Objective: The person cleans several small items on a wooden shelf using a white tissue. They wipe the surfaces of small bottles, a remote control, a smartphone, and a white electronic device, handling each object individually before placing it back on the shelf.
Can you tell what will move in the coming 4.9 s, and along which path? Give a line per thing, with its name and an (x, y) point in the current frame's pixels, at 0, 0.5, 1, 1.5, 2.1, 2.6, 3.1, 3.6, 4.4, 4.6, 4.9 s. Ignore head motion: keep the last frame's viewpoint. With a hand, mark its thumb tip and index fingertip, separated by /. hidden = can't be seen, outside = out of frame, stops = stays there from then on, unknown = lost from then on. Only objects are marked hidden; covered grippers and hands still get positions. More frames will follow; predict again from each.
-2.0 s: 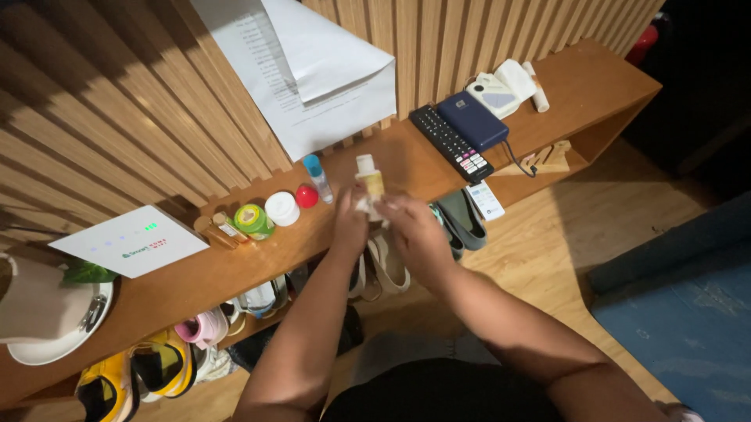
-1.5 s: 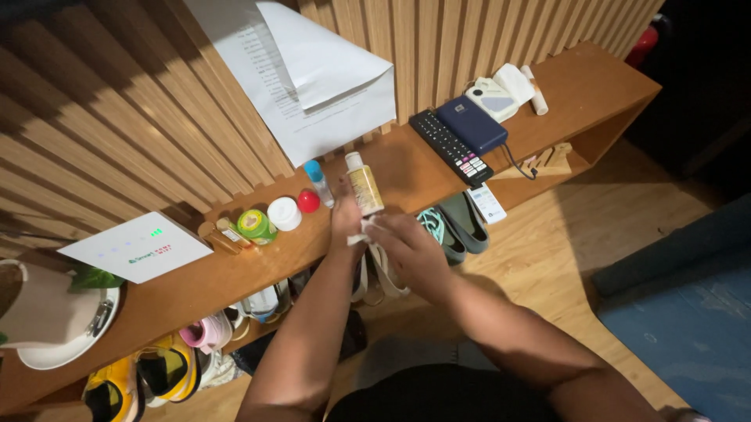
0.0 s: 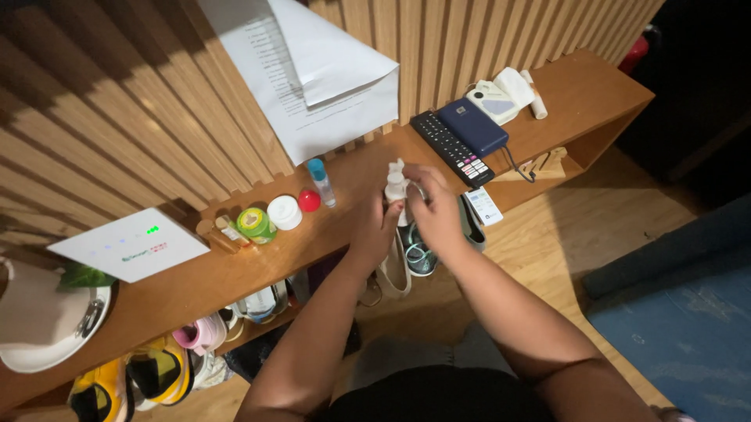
small yellow bottle with white cap: (395, 192) (387, 196) (388, 192) (389, 190) (365, 198) (336, 176) (336, 178) (327, 144) stops
crumpled white tissue: (400, 173) (405, 201) (401, 188) (413, 206) (391, 207) (357, 181) (363, 184) (443, 156) (461, 183) (485, 158) (581, 16)
black remote control: (452, 150) (452, 150) (452, 150) (452, 150) (452, 150) (452, 150) (452, 150) (440, 143) (427, 180) (465, 144) (546, 213)
left hand: (401, 206)/(388, 185) (380, 194)/(375, 166) (391, 194)/(382, 176) (394, 200)/(377, 184) (384, 204)/(352, 180) (348, 215)/(336, 197) (350, 221)/(344, 203) (396, 212)/(397, 197) (439, 192)/(417, 158) (446, 183)/(449, 155) (522, 227)/(492, 151)
right hand: (408, 190)/(401, 174) (400, 202)/(396, 187) (400, 204)/(396, 189) (417, 201)/(409, 198) (377, 216)/(377, 177) (343, 192)/(348, 163) (361, 190)/(359, 164) (448, 168)/(451, 146) (462, 200)/(465, 166) (493, 184)/(494, 122) (565, 46)/outside

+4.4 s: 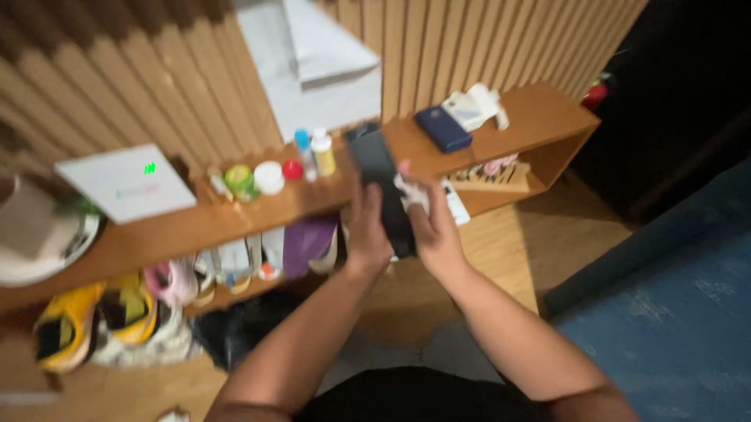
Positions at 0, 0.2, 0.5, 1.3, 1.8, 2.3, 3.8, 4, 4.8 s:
crumpled white tissue: (412, 193) (419, 166) (447, 63) hidden hidden hidden hidden hidden hidden
black remote control: (383, 190) (409, 159) (438, 204) hidden hidden hidden hidden hidden hidden
left hand: (391, 199)/(374, 171) (395, 190)/(401, 169) (428, 208)/(416, 157) unknown
right hand: (413, 208)/(416, 180) (427, 188)/(424, 138) (440, 81)/(419, 40) unknown

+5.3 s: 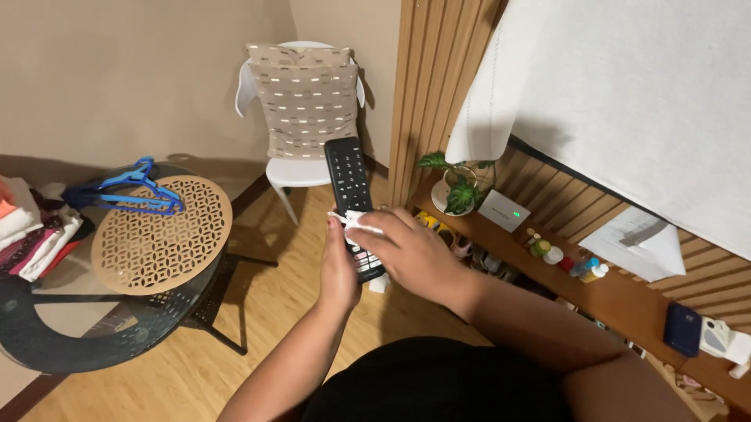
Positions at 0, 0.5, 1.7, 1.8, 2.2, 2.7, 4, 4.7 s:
crumpled white tissue: (358, 224) (380, 186) (405, 196) (410, 194) (383, 233) (385, 248) (425, 250) (364, 254)
black remote control: (354, 209) (382, 230) (377, 222) (373, 219) (360, 211) (340, 203) (356, 212) (366, 221)
left hand: (343, 207)/(352, 201) (357, 241)/(367, 217) (350, 233)/(368, 210) (347, 229)/(366, 207) (342, 220)/(347, 194) (327, 214)/(341, 192) (362, 214)/(364, 199) (346, 221)/(372, 211)
right hand: (371, 235)/(352, 228) (372, 211)/(367, 177) (414, 192)/(398, 179) (410, 199)/(402, 180) (393, 244)/(378, 234) (398, 272)/(381, 264) (429, 254)/(421, 236) (386, 268)/(358, 256)

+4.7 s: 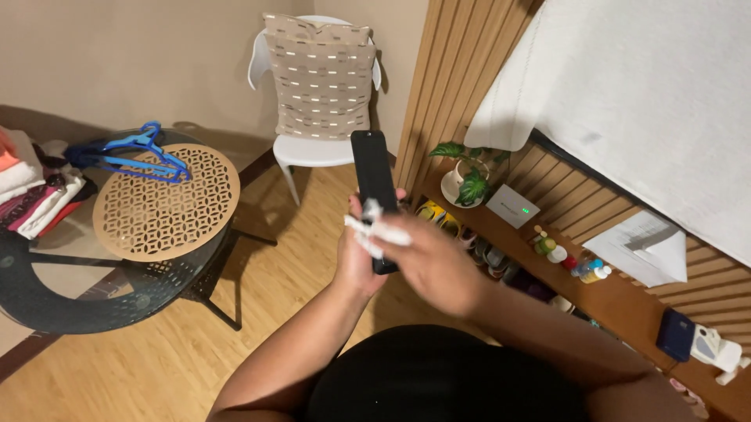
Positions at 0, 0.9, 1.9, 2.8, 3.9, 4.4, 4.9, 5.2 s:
crumpled white tissue: (374, 232) (371, 196) (368, 248) (418, 152) (417, 185) (419, 182) (436, 254) (518, 289)
black remote control: (377, 199) (376, 213) (343, 191) (393, 208) (402, 236) (385, 215) (450, 211) (545, 267)
left hand: (356, 198)/(383, 189) (356, 214)/(363, 195) (327, 198)/(335, 174) (387, 230)/(376, 189) (379, 227)/(408, 226) (357, 200)/(399, 208) (414, 205)/(449, 215) (497, 244)/(527, 262)
right hand: (396, 248)/(369, 234) (386, 213)/(369, 202) (384, 254)/(360, 248) (404, 192)/(407, 141) (420, 186)/(409, 176) (420, 186)/(411, 168) (443, 278)/(431, 257) (521, 313)/(525, 284)

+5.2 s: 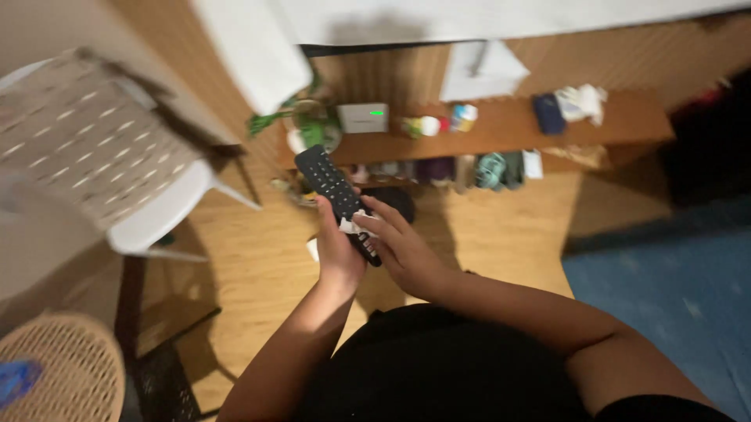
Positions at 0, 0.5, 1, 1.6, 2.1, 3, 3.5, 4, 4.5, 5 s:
crumpled white tissue: (356, 225) (490, 187) hidden hidden (506, 131) (545, 134) (547, 146) (561, 189) (551, 195) (540, 131)
black remote control: (340, 203) (496, 158) (497, 131) (485, 126) (469, 137) (486, 120) stops
navy blue power bank: (548, 114) (548, 114) (548, 114) (548, 114) (548, 114) (528, 127) (537, 144) (544, 188) (529, 199) (546, 140)
left hand: (319, 197)/(356, 190) (503, 134)/(488, 159) (499, 143)/(479, 146) (467, 157)/(463, 163) (470, 144)/(454, 146) (499, 153)/(496, 146) (526, 139)/(546, 149) (536, 187)/(537, 171) (530, 203)/(527, 181) (535, 132)/(549, 123)
right hand: (374, 240)/(355, 218) (483, 205)/(494, 171) (487, 165)/(498, 136) (487, 131)/(489, 127) (510, 141)/(508, 133) (527, 132)/(545, 137) (543, 166)/(552, 140) (547, 199)/(557, 181) (546, 204)/(554, 191) (535, 153)/(546, 130)

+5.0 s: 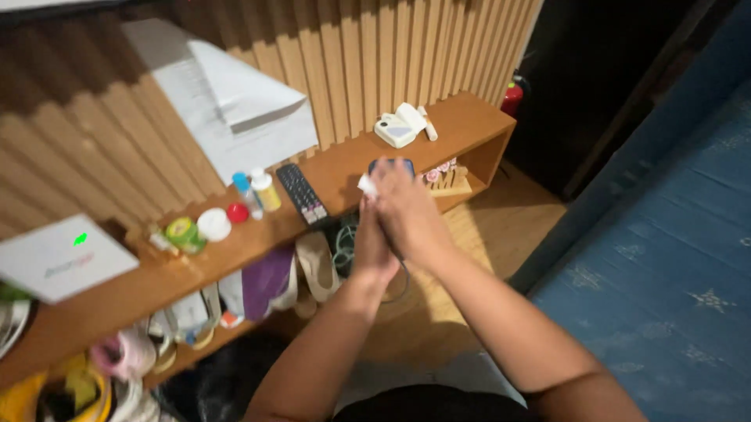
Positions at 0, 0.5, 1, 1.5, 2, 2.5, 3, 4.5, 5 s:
crumpled white tissue: (368, 185) (358, 168) (345, 184) (336, 181) (347, 173) (344, 165) (356, 162) (338, 193) (354, 192)
navy blue power bank: (392, 199) (368, 162) (367, 148) (366, 159) (364, 171) (353, 167) (358, 171) (355, 158) (353, 167)
left hand: (364, 191)/(379, 174) (355, 182)/(356, 175) (339, 168)/(337, 169) (357, 177)/(349, 175) (372, 196)/(352, 182) (341, 163)/(332, 174) (341, 188)/(345, 188) (352, 180)/(355, 177) (339, 182)/(350, 184)
right hand: (381, 217)/(374, 180) (368, 184)/(357, 163) (352, 203)/(343, 183) (342, 190)/(334, 179) (345, 162)/(353, 171) (348, 183)/(343, 164) (347, 178)/(351, 156) (348, 206)/(336, 184) (365, 195)/(355, 174)

